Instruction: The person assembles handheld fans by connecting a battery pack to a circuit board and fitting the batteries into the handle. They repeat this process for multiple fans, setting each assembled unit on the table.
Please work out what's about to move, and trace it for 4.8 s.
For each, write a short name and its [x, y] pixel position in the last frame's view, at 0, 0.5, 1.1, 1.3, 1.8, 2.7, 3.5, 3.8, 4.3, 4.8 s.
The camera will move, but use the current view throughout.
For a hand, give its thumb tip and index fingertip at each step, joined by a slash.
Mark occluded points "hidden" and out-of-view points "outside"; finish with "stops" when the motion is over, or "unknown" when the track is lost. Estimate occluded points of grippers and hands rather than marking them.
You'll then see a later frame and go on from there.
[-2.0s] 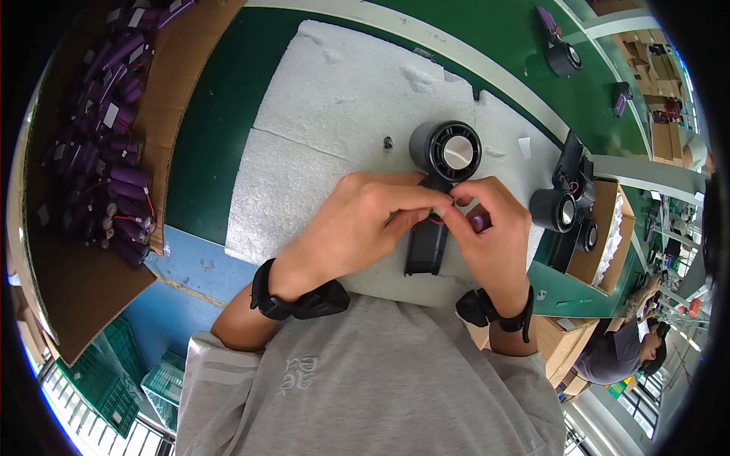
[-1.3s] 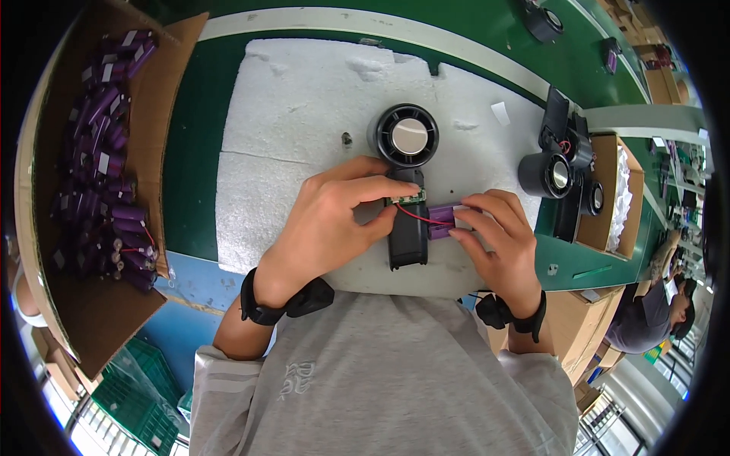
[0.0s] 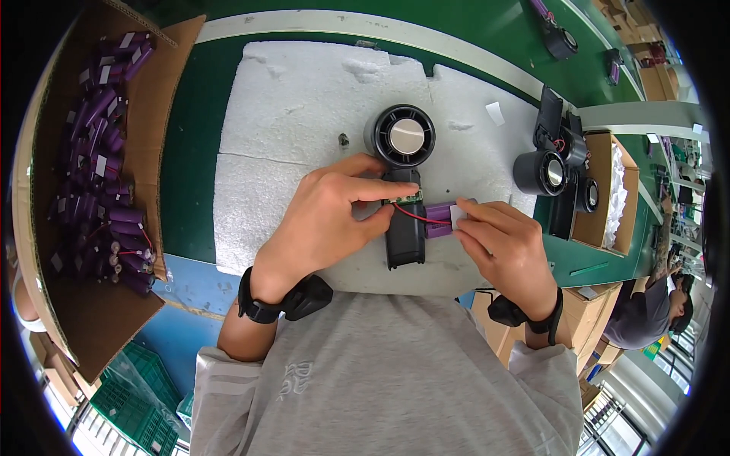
black handheld fan: [404, 177] [409, 177] [398, 182] [418, 176] [408, 168] [397, 164] [396, 157] [398, 152] [396, 156] [383, 158]
purple battery pack: [448, 218] [448, 218] [452, 217] [452, 217] [454, 233] [427, 241] [415, 224] [410, 218] [406, 227] [398, 224]
small green circuit board: [405, 196] [406, 196] [404, 195] [413, 195] [412, 180] [418, 182] hidden hidden hidden hidden
white adhesive backing paper: [457, 215] [457, 215] [551, 165] hidden hidden hidden hidden hidden hidden hidden
left hand: [384, 213]/[411, 188] [383, 212]/[412, 188] [381, 211]/[407, 186] [390, 206]/[416, 183] [391, 193]/[415, 168] [400, 195]/[414, 170] [398, 194]/[413, 177] [399, 206]/[413, 176] [400, 216]/[417, 177] [404, 222]/[421, 180]
right hand: [465, 234]/[469, 228] [464, 232]/[468, 227] [554, 194]/[557, 183] [598, 200]/[607, 181] [448, 242]/[436, 196] [437, 272]/[423, 207] [426, 255]/[429, 229] [418, 257]/[433, 239] [408, 219]/[424, 202] [419, 251]/[416, 208]

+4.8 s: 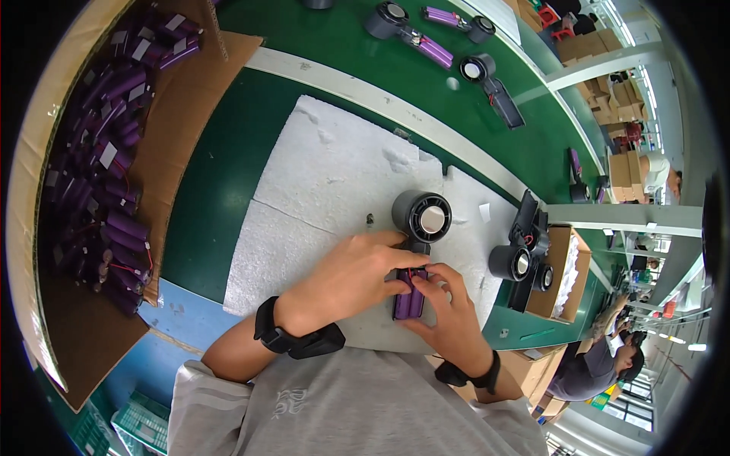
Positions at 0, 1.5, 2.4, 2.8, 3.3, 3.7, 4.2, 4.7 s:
black handheld fan: [417, 247] [558, 153] stops
purple battery pack: [409, 295] [503, 92] stops
black handheld fan: [490, 85] [430, 251] [445, 259] [434, 254] [431, 255] stops
purple battery pack: hidden hidden [476, 294] [434, 296] [430, 293] [420, 295] [449, 296] [443, 298]
small green circuit board: hidden [408, 250] hidden hidden [393, 265] stops
left hand: [401, 290]/[423, 259] [206, 33]/[205, 22] [433, 288]/[440, 261] [394, 283]/[409, 258] [385, 285]/[408, 264] [385, 285]/[409, 265] [409, 290]/[414, 278] [405, 289]/[410, 280]
right hand: [407, 314]/[414, 281] [425, 277]/[440, 244] [442, 294]/[465, 275] [423, 284]/[442, 284] [413, 283]/[428, 282] [413, 283]/[422, 278] [421, 293]/[433, 276] [413, 289]/[417, 280]

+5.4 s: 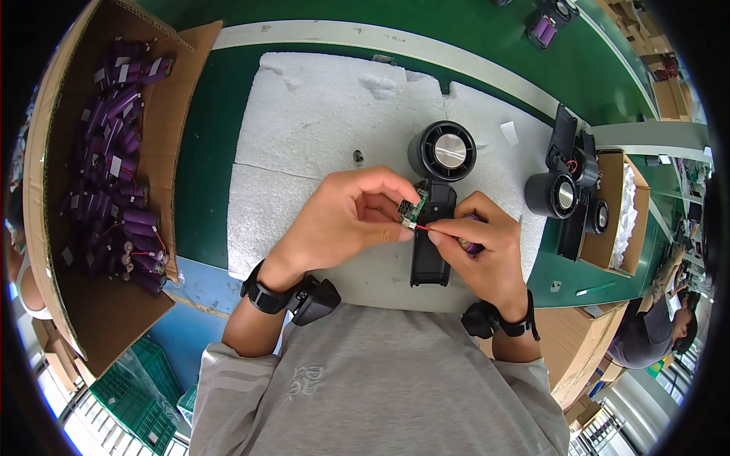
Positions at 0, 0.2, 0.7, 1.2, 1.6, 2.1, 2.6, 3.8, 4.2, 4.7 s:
purple battery pack: [471, 242] [467, 242] [467, 248] [462, 229] [454, 232] [470, 231] [469, 234] [467, 237] [474, 253] [470, 235]
small green circuit board: [413, 207] [415, 207] [423, 209] [433, 204] [429, 209] [433, 210] [433, 210] [436, 209] [441, 217] [433, 216]
left hand: [404, 234]/[422, 197] [403, 231]/[419, 200] [404, 227]/[431, 196] [397, 219]/[420, 194] [396, 223]/[414, 205] [412, 230]/[425, 194] [415, 226]/[421, 196] [418, 222]/[429, 201] [416, 221]/[442, 206] [412, 228]/[443, 209]
right hand: [434, 236]/[432, 223] [431, 237]/[429, 225] [431, 229]/[436, 224] [429, 220]/[439, 190] [420, 224]/[426, 194] [434, 219]/[441, 201] [436, 220]/[441, 204] [437, 217]/[443, 198] [452, 256]/[457, 211] [485, 247]/[488, 238]

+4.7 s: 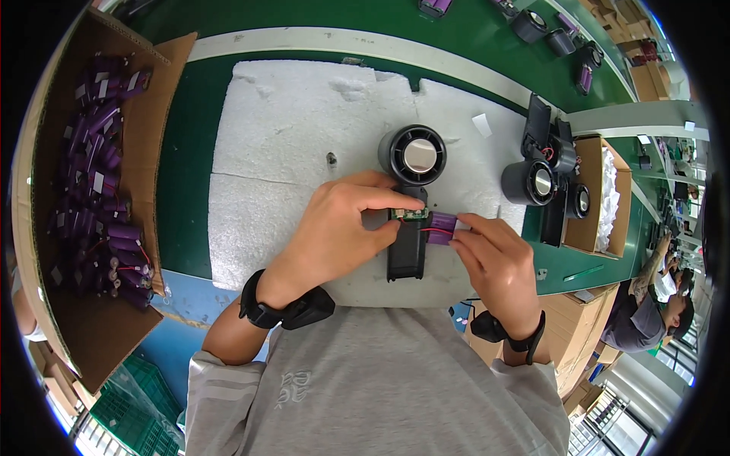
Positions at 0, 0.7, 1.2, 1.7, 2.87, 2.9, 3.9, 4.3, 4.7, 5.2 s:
black handheld fan: [411, 194] [388, 192] [381, 191] [375, 192] [389, 185] [389, 184] [413, 191] [414, 195] [417, 199] [434, 193]
purple battery pack: [448, 229] [428, 224] [423, 225] [417, 227] [431, 240] [432, 246] [420, 263] [416, 258] [414, 257] [430, 247]
left hand: [389, 226]/[418, 205] [384, 225]/[411, 202] [381, 227]/[407, 204] [378, 227]/[404, 204] [387, 217]/[410, 194] [386, 217]/[409, 194] [392, 226]/[413, 199] stops
right hand: [465, 240]/[467, 231] [456, 248]/[461, 243] [456, 247]/[463, 242] [459, 249]/[462, 245] [436, 257]/[431, 212] [435, 263]/[429, 215] [418, 295]/[413, 229] [413, 283]/[411, 244] [406, 276]/[410, 238] [414, 277]/[411, 227]

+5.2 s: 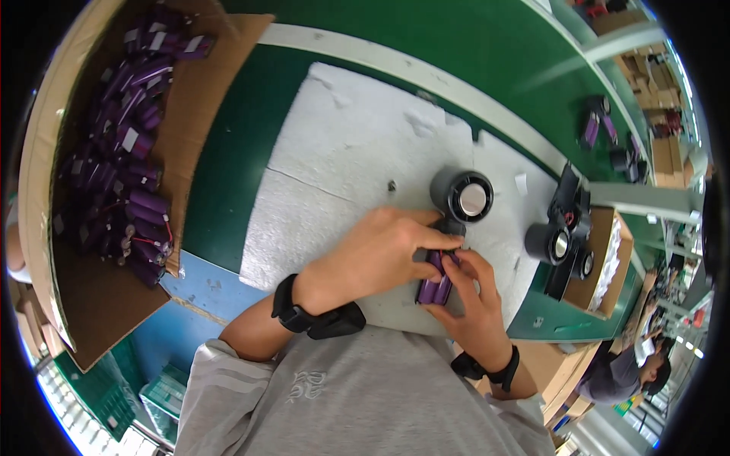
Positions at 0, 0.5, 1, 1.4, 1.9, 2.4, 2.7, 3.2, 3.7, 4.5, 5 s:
black handheld fan: [451, 229] [499, 9] stops
purple battery pack: [437, 279] [503, 25] stops
black handheld fan: hidden outside outside outside outside [456, 177] [472, 179] [449, 194] [442, 209] [442, 217] [442, 218]
purple battery pack: hidden hidden hidden [455, 200] [479, 237] [497, 248] [489, 231] [485, 242] [456, 262] [457, 256] [454, 255]
small green circuit board: hidden hidden hidden hidden hidden [491, 177] [485, 201] [422, 207] [414, 225] [416, 234] [418, 240]
left hand: [429, 270]/[456, 237] [343, 119]/[311, 72] [203, 50]/[205, 38] [398, 167]/[441, 112] outside [442, 138]/[463, 106] [450, 199]/[455, 158] [428, 227]/[429, 202] [412, 240]/[418, 212] [419, 252]/[424, 224] [417, 257]/[428, 222]
right hand: [431, 307]/[443, 263] [466, 205]/[479, 166] [461, 215]/[468, 193] [495, 202]/[468, 191] [475, 201]/[456, 203] [500, 207]/[475, 206] [464, 237]/[470, 209] [460, 236]/[474, 209] [437, 244]/[443, 227] [430, 248]/[434, 237] [428, 255]/[431, 242]

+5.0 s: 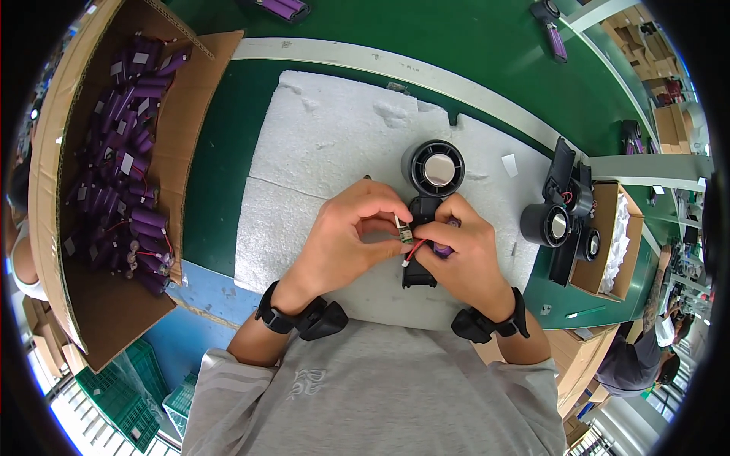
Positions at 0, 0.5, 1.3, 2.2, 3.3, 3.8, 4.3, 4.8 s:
purple battery pack: [445, 244] [446, 243] [460, 243] [457, 240] hidden [454, 245] stops
small green circuit board: [404, 230] [404, 231] [402, 227] [402, 221] [412, 214] [424, 223] stops
left hand: [404, 248]/[411, 212] [406, 252]/[413, 222] [409, 252]/[409, 234] [406, 242]/[409, 227] [395, 237]/[415, 204] [398, 237]/[413, 210] [397, 239]/[412, 219] [394, 234]/[411, 217]
right hand: [418, 245]/[418, 232] [417, 247]/[418, 235] [425, 242]/[422, 222] [418, 240]/[416, 228] [425, 241]/[425, 226] [420, 237]/[432, 210] [418, 238]/[422, 207] [418, 231]/[424, 205]

